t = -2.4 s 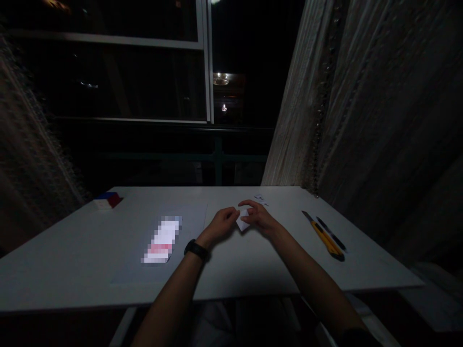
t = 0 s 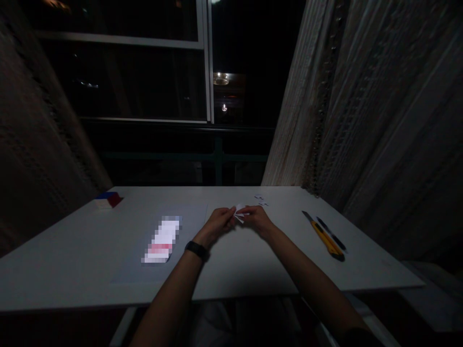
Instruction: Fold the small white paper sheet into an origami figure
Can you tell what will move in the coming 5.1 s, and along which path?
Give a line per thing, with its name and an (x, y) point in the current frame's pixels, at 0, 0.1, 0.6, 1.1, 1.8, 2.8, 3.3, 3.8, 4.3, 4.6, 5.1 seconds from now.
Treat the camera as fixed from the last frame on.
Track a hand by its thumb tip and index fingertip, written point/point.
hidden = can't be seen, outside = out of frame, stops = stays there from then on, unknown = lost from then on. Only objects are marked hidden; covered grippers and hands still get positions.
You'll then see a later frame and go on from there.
right hand: (239, 218)/(237, 213) (239, 220)/(236, 214) (238, 226)/(235, 221) (238, 225)/(238, 222) (239, 224)/(241, 222) (245, 223)/(240, 211) (240, 226)/(237, 220) (241, 219)/(239, 221) (238, 220)/(239, 217) (238, 219)/(240, 213) (237, 221)/(237, 204)

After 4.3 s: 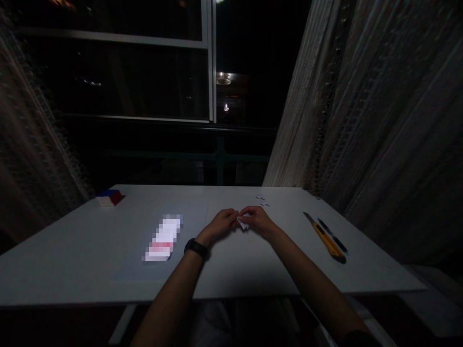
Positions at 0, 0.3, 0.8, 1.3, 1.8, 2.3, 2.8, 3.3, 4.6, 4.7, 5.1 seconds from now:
small folded white paper: (243, 222) (243, 221) (244, 213) (245, 213) (243, 214) (245, 214) (245, 217) (244, 215) (240, 212) stops
left hand: (241, 213)/(236, 224) (241, 214)/(237, 223) (238, 211)/(237, 219) (239, 212)/(238, 221) (237, 209)/(237, 218) (240, 212)/(238, 221) (241, 213)/(241, 222) (241, 212)/(240, 220) (234, 207)/(232, 215) stops
right hand: (239, 219)/(240, 217) (239, 219)/(241, 213) (238, 221)/(239, 204) (240, 221)/(240, 206) (247, 213)/(242, 201) (241, 221)/(239, 204) (241, 224)/(237, 207) (240, 224)/(237, 206) (242, 212)/(241, 204) stops

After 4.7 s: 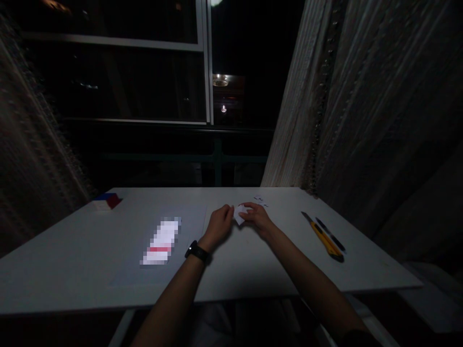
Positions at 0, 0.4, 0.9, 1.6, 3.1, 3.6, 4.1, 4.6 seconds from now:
left hand: (234, 209)/(233, 218) (235, 209)/(233, 219) (240, 216)/(238, 224) (242, 220)/(241, 227) (241, 216)/(239, 221) (241, 214)/(238, 225) (239, 211)/(237, 221) (236, 209)/(233, 220)
right hand: (240, 215)/(241, 207) (240, 216)/(241, 206) (239, 225)/(237, 213) (240, 232)/(234, 215) (238, 226)/(234, 215) (240, 225)/(237, 209) (240, 224)/(237, 211) (239, 213)/(240, 207)

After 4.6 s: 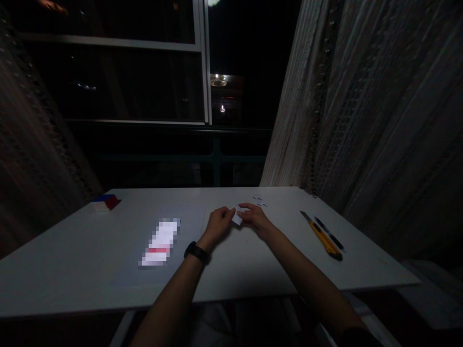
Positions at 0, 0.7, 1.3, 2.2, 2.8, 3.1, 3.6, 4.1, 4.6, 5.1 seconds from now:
left hand: (235, 209)/(232, 220) (233, 211)/(233, 211) (235, 214)/(234, 214) (232, 210)/(231, 208) (232, 210)/(231, 209) (232, 212)/(232, 212) (233, 213)/(232, 212) (235, 215)/(235, 214) stops
right hand: (238, 213)/(238, 207) (234, 216)/(235, 213) (237, 213)/(238, 208) (238, 222)/(235, 211) (237, 219)/(236, 213) (236, 220)/(235, 214) (235, 218)/(234, 215) (236, 217)/(237, 217) stops

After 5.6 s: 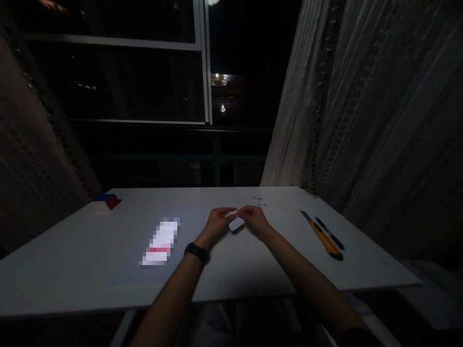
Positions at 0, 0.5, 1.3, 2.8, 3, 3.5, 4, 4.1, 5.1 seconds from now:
left hand: (239, 215)/(237, 210) (238, 215)/(237, 209) (238, 214)/(237, 208) (234, 211)/(235, 214) (235, 211)/(231, 220) (235, 212)/(232, 220) (236, 213)/(233, 221) (236, 213)/(233, 221) (237, 216)/(239, 219)

